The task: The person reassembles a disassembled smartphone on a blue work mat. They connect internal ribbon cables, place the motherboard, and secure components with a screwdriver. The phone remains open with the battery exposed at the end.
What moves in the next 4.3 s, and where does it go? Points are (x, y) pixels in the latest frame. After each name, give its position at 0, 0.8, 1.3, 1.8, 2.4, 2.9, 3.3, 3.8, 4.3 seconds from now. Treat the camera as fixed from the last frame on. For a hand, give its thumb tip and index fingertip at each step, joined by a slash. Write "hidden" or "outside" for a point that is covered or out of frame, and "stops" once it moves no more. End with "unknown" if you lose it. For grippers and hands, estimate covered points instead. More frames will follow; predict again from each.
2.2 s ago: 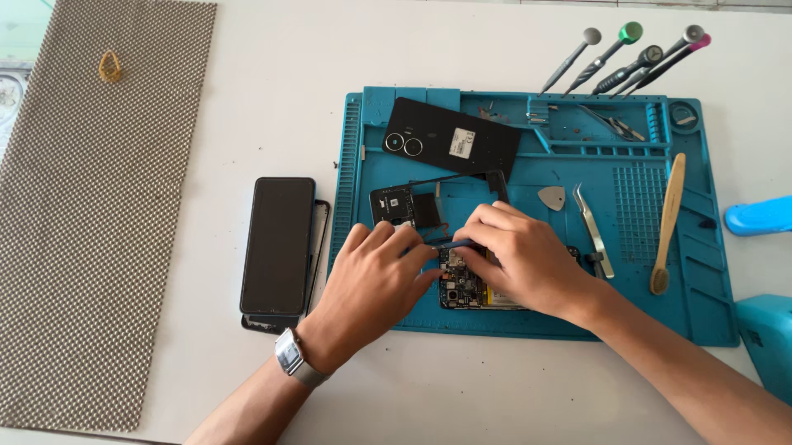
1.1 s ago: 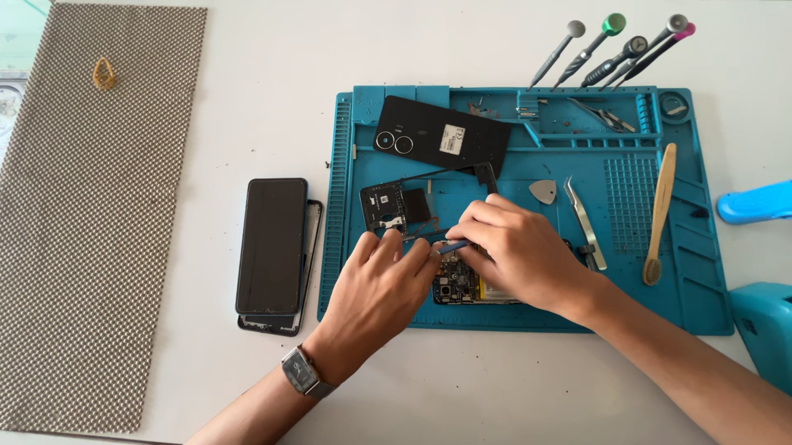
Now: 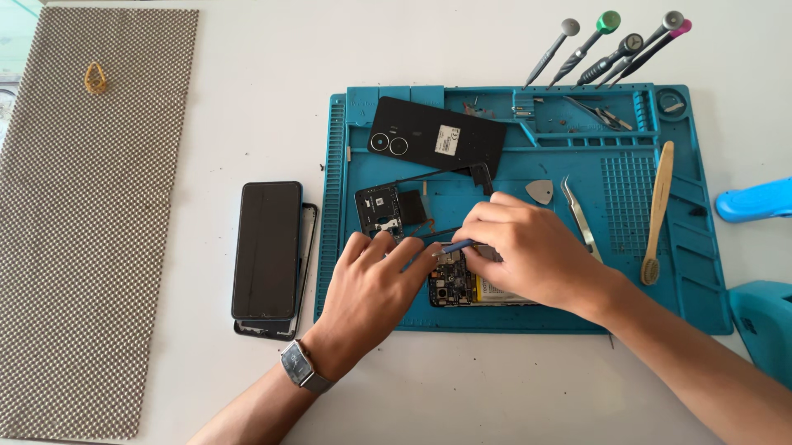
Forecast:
blue pry tool: (458, 246) (463, 272) (460, 268) (512, 197) (497, 205) (495, 207) (494, 208) (493, 206) (497, 199)
right hand: (467, 256)/(461, 246) (476, 254)/(452, 242) (472, 250)/(454, 237) (485, 209)/(474, 213) (471, 223)/(465, 223) (468, 225)/(462, 225) (468, 225)/(462, 223) (468, 219)/(464, 223) (478, 206)/(467, 224)

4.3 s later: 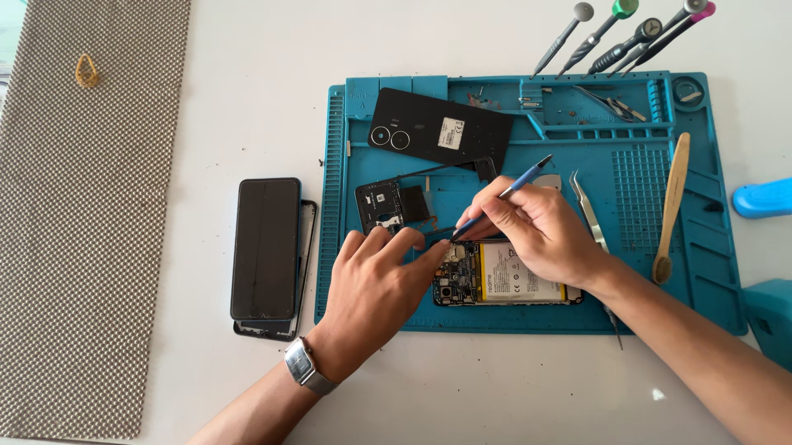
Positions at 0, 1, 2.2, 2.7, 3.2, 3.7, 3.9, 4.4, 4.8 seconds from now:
blue pry tool: (504, 198) (503, 199) (508, 198) (512, 191) (511, 204) (491, 276) (487, 275) (481, 284) (484, 288)
left hand: (428, 269)/(442, 245) (429, 271)/(441, 245) (438, 266)/(435, 244) (426, 269)/(438, 243) (461, 293)/(437, 252) (462, 309)/(445, 268) stops
right hand: (483, 205)/(471, 223) (482, 207)/(471, 226) (486, 207)/(474, 223) (491, 202)/(480, 220) (519, 223)/(518, 211) (517, 263)/(465, 253) (520, 257)/(460, 253) (484, 261)/(493, 250) (474, 263)/(492, 252)

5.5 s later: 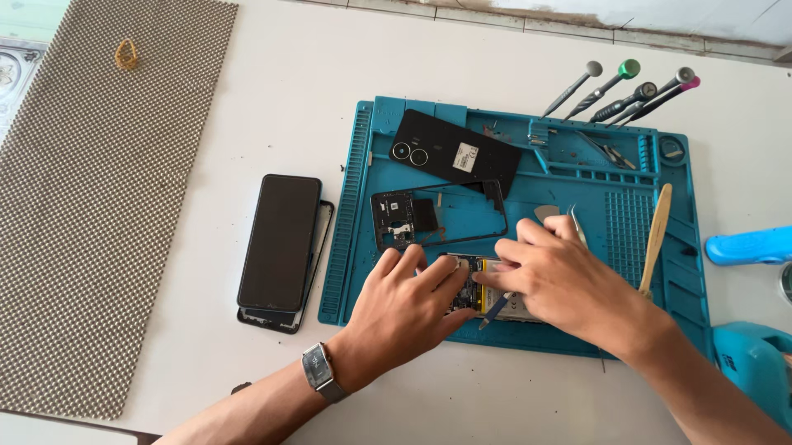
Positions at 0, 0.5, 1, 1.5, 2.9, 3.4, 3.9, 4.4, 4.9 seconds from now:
blue pry tool: (499, 305) (501, 309) (502, 320) (507, 326) (501, 333) (599, 281) (607, 279) (616, 276) (616, 276)
left hand: (475, 320)/(460, 275) (472, 317)/(459, 272) (471, 317)/(458, 280) (471, 315)/(459, 287) (465, 326)/(454, 298) (471, 336)/(468, 281) (470, 338)/(470, 278) (452, 307)/(444, 228) (398, 257)/(375, 173)
right hand: (508, 284)/(477, 278) (503, 283)/(478, 273) (511, 294)/(479, 281) (516, 295)/(480, 289) (518, 308)/(475, 293) (607, 278)/(622, 222) (615, 262)/(629, 231) (566, 283)/(578, 257) (558, 289)/(569, 256)

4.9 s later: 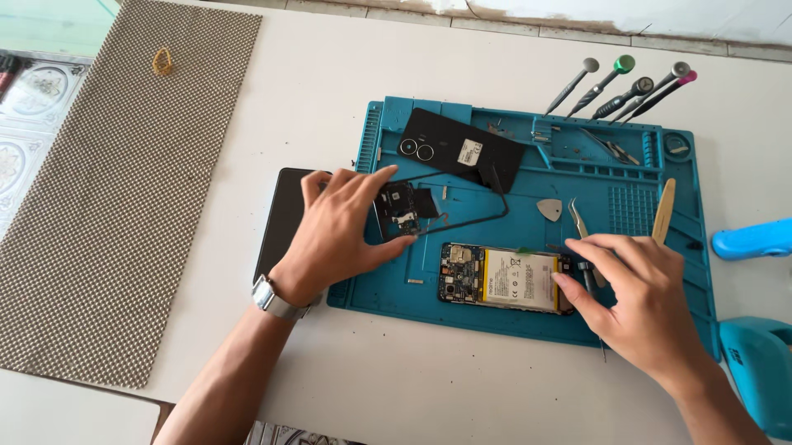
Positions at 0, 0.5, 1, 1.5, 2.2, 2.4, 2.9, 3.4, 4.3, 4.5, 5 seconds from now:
black phone mid-frame: (439, 205) (451, 147) (509, 252) (510, 280) stops
left hand: (408, 249)/(387, 171) (367, 201)/(433, 209) (451, 307)/(448, 234) (455, 322)/(471, 252) (454, 322)/(467, 252) stops
right hand: (562, 281)/(572, 249) (562, 291)/(573, 248) (572, 285)/(600, 237) (508, 338)/(504, 305) (488, 329)/(479, 301) (486, 326)/(478, 301) (489, 328)/(485, 301) (489, 330)/(487, 301) (498, 327)/(487, 300) (496, 325)/(488, 299) (491, 327)/(488, 302)

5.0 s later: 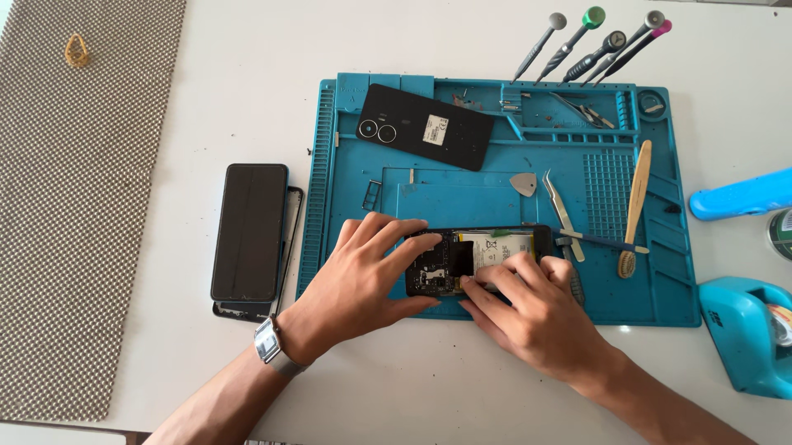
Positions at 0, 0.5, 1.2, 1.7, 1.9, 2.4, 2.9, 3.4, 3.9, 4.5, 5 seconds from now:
left hand: (431, 310)/(434, 239) (432, 312)/(435, 241) (434, 312)/(436, 245) (434, 312)/(436, 245) (432, 312)/(436, 243) (432, 310)/(438, 243) (431, 311)/(437, 239) (430, 310)/(434, 240) (430, 310)/(434, 237) (434, 319)/(436, 233) (430, 305)/(422, 226)
right hand: (469, 311)/(464, 287) (471, 318)/(461, 291) (482, 308)/(463, 285) (481, 311)/(462, 288) (483, 314)/(461, 287) (482, 311)/(460, 287) (484, 302)/(459, 282) (486, 299)/(464, 283) (487, 288)/(457, 283) (510, 307)/(514, 229) (516, 313)/(517, 233)

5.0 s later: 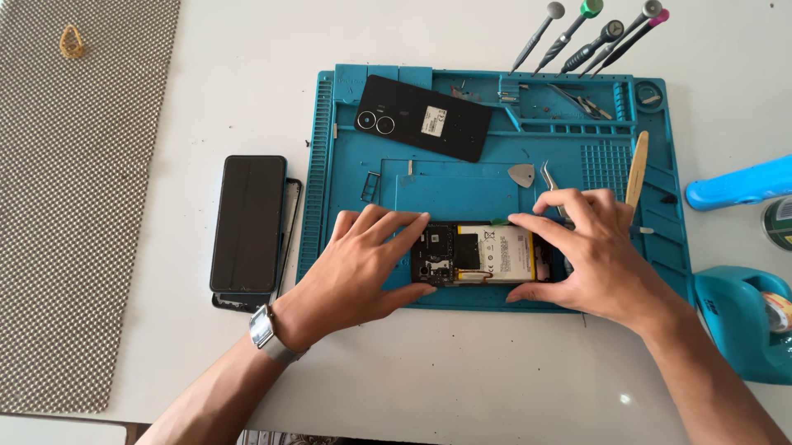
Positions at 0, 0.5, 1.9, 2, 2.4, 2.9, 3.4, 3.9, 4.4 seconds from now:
black phone mid-frame: (485, 253) (485, 258) (485, 243) (476, 231) (473, 236) (467, 234) (479, 237) (468, 274) (469, 267)
open smartphone with exposed battery: (488, 253) (488, 258) (487, 242) (478, 230) (475, 235) (469, 233) (481, 236) (470, 273) (471, 266)
left hand: (429, 297)/(421, 218) (426, 298)/(434, 224) (443, 275)/(440, 225) (438, 263)/(434, 222) (436, 265)/(430, 224) (382, 215)/(425, 220) (394, 218)/(437, 228) (399, 234)/(430, 250) (392, 215)/(424, 237)
right hand: (515, 305)/(515, 225) (510, 302)/(522, 228) (524, 289)/(537, 202) (522, 264)/(530, 210) (527, 258)/(515, 253) (543, 232)/(508, 252) (575, 221)/(525, 250) (559, 245)/(528, 269) (586, 241)/(529, 234)

